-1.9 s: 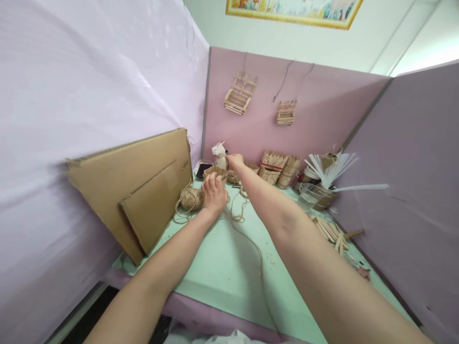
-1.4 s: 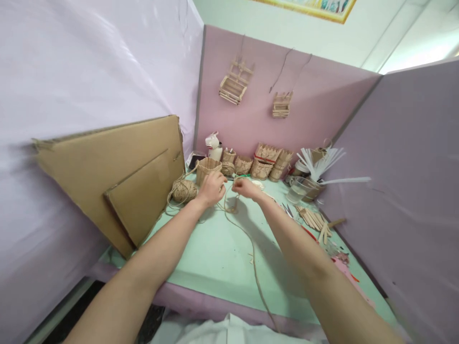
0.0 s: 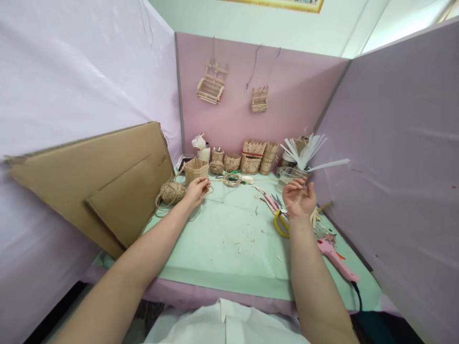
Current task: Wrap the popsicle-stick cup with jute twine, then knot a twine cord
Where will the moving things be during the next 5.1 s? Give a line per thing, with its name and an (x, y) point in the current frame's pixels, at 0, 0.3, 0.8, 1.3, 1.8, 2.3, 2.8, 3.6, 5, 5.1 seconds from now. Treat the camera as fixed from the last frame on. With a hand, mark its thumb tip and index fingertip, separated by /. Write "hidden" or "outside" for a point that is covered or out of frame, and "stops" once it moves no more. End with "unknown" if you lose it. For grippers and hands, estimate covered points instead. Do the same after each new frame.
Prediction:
jute twine cord: (247, 186) (253, 186) (234, 197) (238, 198) (240, 194) (242, 196) (240, 199) (239, 200) stops
left hand: (210, 179)/(208, 179) (210, 180)/(209, 181) (222, 188)/(223, 187) (234, 201)/(238, 197) (232, 186)/(235, 189) (238, 192)/(240, 191) (238, 195)/(240, 194) (240, 197)/(240, 195) stops
right hand: (310, 180)/(308, 180) (313, 185)/(319, 184) (250, 193)/(256, 203) (241, 198)/(250, 208) (251, 188)/(250, 188) (249, 191)/(247, 197) (243, 195)/(242, 201) (240, 198)/(239, 203) (240, 202)/(241, 207) (240, 202)/(241, 207)

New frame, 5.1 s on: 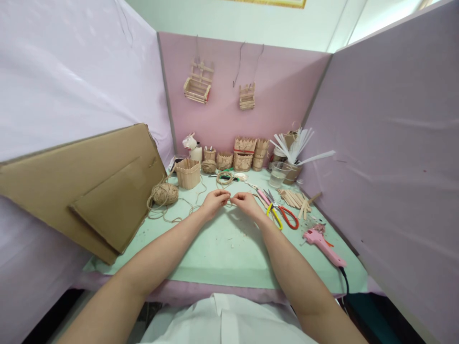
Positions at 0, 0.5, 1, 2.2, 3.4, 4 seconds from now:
right hand: (231, 199)/(232, 204) (234, 196)/(231, 198) stops

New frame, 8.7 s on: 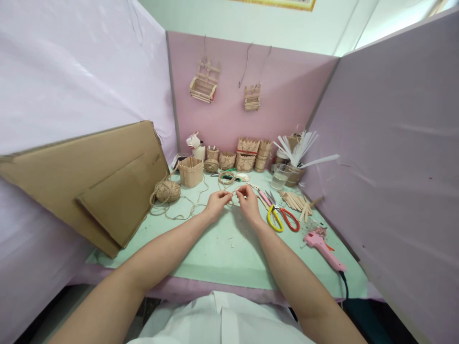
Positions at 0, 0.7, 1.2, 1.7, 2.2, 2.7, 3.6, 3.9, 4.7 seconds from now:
left hand: (233, 195)/(233, 196) (232, 194)/(231, 195) (233, 196)/(233, 197) (231, 195)/(231, 196) (237, 196)/(236, 199) (235, 195)/(233, 201) (241, 203)/(238, 211) (238, 199)/(239, 205) (236, 196)/(237, 203)
right hand: (238, 192)/(238, 192) (236, 192)/(235, 192) (233, 193)/(232, 193) (232, 194)/(232, 196) (236, 191)/(236, 192) (235, 191)/(236, 193) (241, 188)/(246, 193) (245, 184)/(245, 188) (236, 192)/(236, 194)

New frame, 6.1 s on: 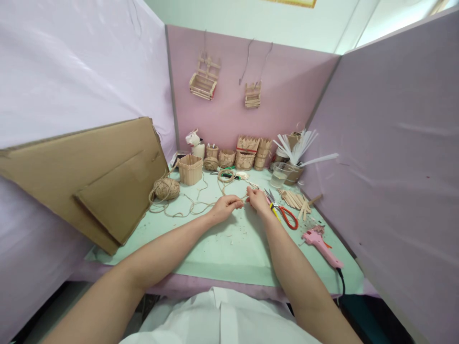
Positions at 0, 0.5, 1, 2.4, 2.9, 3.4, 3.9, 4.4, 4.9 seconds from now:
jute twine cord: (245, 198) (233, 196) stops
left hand: (242, 202)/(243, 207) (232, 194)/(233, 199) (233, 195)/(235, 200) (236, 196)/(233, 197) (233, 193)/(232, 196) stops
right hand: (246, 186)/(249, 196) (235, 196)/(230, 193) (234, 190)/(235, 193) stops

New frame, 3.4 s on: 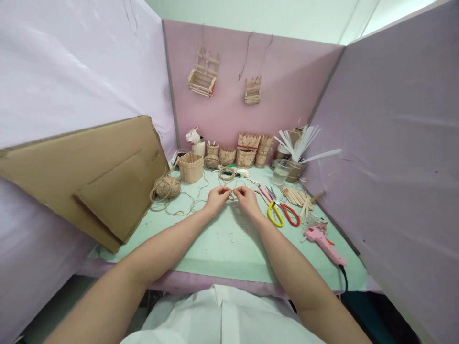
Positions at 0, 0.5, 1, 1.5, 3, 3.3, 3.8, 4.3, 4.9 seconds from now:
left hand: (232, 192)/(232, 192) (235, 192)/(233, 193) (235, 192)/(234, 192) (234, 191)/(233, 191) (240, 197)/(238, 199) (239, 197)/(240, 195) (238, 193)/(239, 194) (239, 195)/(238, 198) (241, 196)/(240, 198)

